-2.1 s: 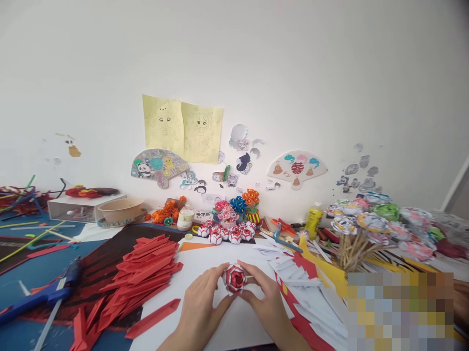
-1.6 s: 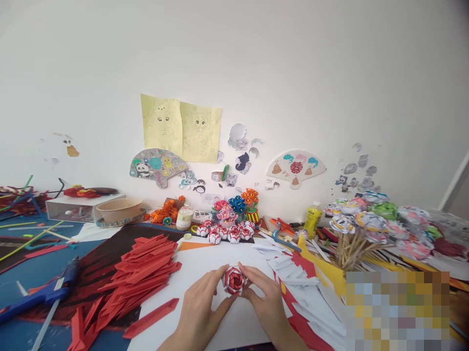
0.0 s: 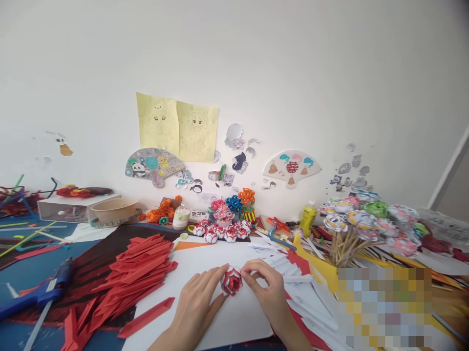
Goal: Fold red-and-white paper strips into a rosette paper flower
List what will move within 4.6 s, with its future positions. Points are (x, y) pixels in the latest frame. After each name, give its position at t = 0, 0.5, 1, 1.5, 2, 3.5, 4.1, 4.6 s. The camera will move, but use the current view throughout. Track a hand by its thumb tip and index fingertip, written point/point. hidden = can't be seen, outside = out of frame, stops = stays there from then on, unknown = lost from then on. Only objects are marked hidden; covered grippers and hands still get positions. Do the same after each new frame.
red-and-white paper rosette: (232, 282) (234, 285) (234, 286) (236, 288) (234, 283) (232, 280) (232, 277) (235, 273)
left hand: (223, 289)/(229, 267) (225, 291)/(231, 269) (224, 292)/(231, 269) (225, 294)/(233, 272) (227, 294)/(231, 268) (232, 295)/(230, 272) (228, 290)/(227, 263) (229, 289)/(228, 259)
right hand: (244, 271)/(243, 276) (246, 266)/(242, 266) (244, 270)/(240, 261) (242, 273)/(239, 262) (247, 264)/(239, 261) (241, 275)/(230, 268) (243, 276)/(231, 262) (245, 273)/(235, 261)

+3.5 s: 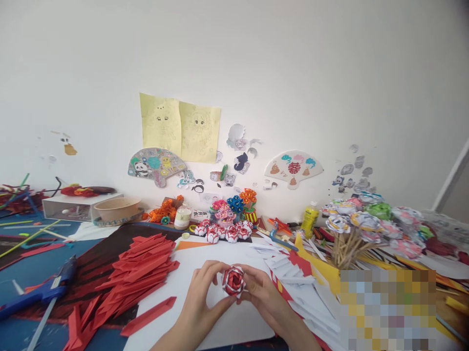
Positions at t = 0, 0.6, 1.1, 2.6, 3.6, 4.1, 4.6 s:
left hand: (234, 295)/(231, 272) (229, 290)/(229, 263) (231, 289)/(230, 259) (230, 290)/(229, 269) (227, 279)/(226, 268) (227, 282)/(224, 271) (230, 284)/(227, 274)
right hand: (243, 275)/(232, 268) (245, 276)/(233, 262) (247, 273)/(237, 261) (237, 300)/(236, 264) (239, 284)/(242, 280) (240, 282)/(240, 286) (242, 284)/(240, 288)

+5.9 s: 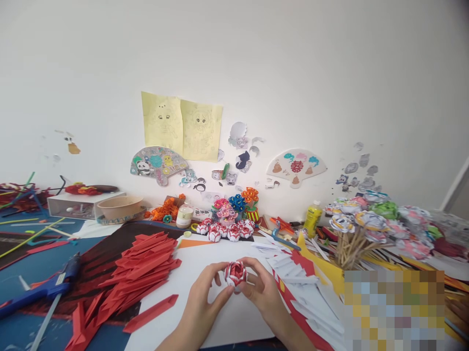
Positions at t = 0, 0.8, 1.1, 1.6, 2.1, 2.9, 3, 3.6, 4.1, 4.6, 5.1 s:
red-and-white paper rosette: (235, 275) (241, 278) (240, 283) (242, 288) (244, 293) (242, 288) (241, 289) (241, 289) (243, 287) (240, 283) (239, 283)
left hand: (232, 284)/(231, 268) (228, 278)/(230, 276) (228, 277)/(229, 280) (231, 279)/(232, 285) (234, 283)/(234, 291) (231, 288)/(237, 271) (231, 289)/(238, 273) (228, 290)/(237, 273) (228, 293)/(238, 270) (228, 286)/(238, 271) (229, 286)/(234, 277)
right hand: (241, 281)/(240, 263) (237, 300)/(240, 263) (234, 303)/(236, 267) (236, 305)/(235, 277) (238, 307)/(235, 285) (232, 307)/(231, 267) (232, 308)/(231, 269) (232, 307)/(231, 269) (234, 306)/(234, 266) (237, 302)/(234, 262) (239, 302)/(232, 265)

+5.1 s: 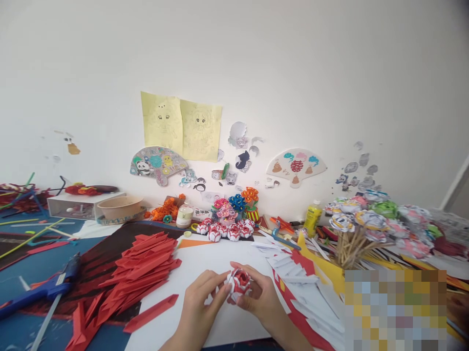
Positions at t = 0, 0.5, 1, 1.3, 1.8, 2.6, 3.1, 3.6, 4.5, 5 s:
red-and-white paper rosette: (239, 283) (239, 281) (240, 279) (239, 282) (239, 276) (238, 277) (241, 279) (241, 276) (234, 275) (233, 274)
left hand: (229, 285)/(233, 277) (233, 287)/(236, 271) (232, 283)/(235, 271) (232, 285)/(235, 274) (231, 286)/(233, 265) (234, 291)/(234, 261) (232, 291)/(234, 262) stops
right hand: (239, 301)/(231, 264) (241, 295)/(233, 261) (244, 301)/(234, 257) (243, 298)/(233, 259) (245, 295)/(237, 254) (247, 296)/(242, 251) (244, 296)/(244, 252) (245, 292)/(243, 253) (244, 281)/(234, 258) (243, 282)/(235, 257)

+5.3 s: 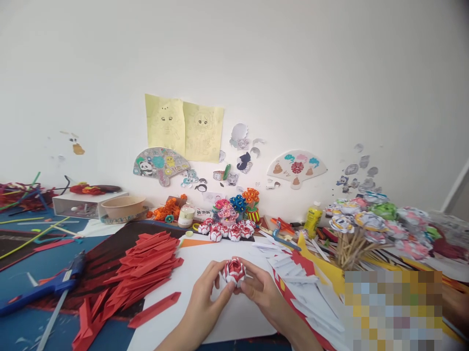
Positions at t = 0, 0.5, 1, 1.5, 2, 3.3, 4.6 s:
red-and-white paper rosette: (234, 273) (235, 274) (232, 271) (233, 277) (235, 279) stops
left hand: (233, 280)/(235, 264) (233, 284)/(234, 264) (232, 279)/(231, 264) (233, 279)/(233, 277) (236, 279)/(228, 291) (230, 268)/(227, 298) (232, 271)/(232, 296)
right hand: (243, 282)/(235, 258) (238, 287)/(234, 260) (242, 283)/(239, 256) (244, 272)/(244, 276) (243, 272)/(245, 280) (234, 288)/(231, 268) (230, 289)/(231, 273)

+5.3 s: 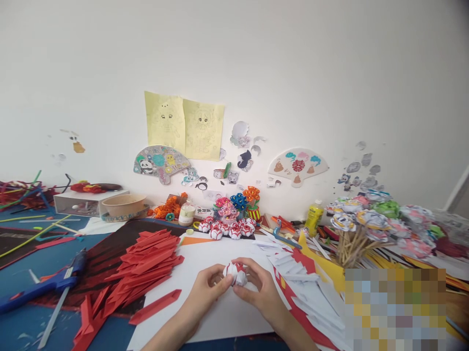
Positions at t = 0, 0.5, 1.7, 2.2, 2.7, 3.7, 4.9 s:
left hand: (235, 273)/(236, 278) (235, 276)/(232, 268) (230, 282)/(234, 258) (231, 286)/(237, 259) (233, 288)/(238, 259) (230, 288)/(226, 266) (235, 297)/(236, 266)
right hand: (235, 287)/(234, 264) (241, 272)/(235, 259) (241, 284)/(242, 257) (242, 285)/(242, 259) (242, 285)/(242, 257) (246, 269)/(238, 259) (240, 282)/(236, 257)

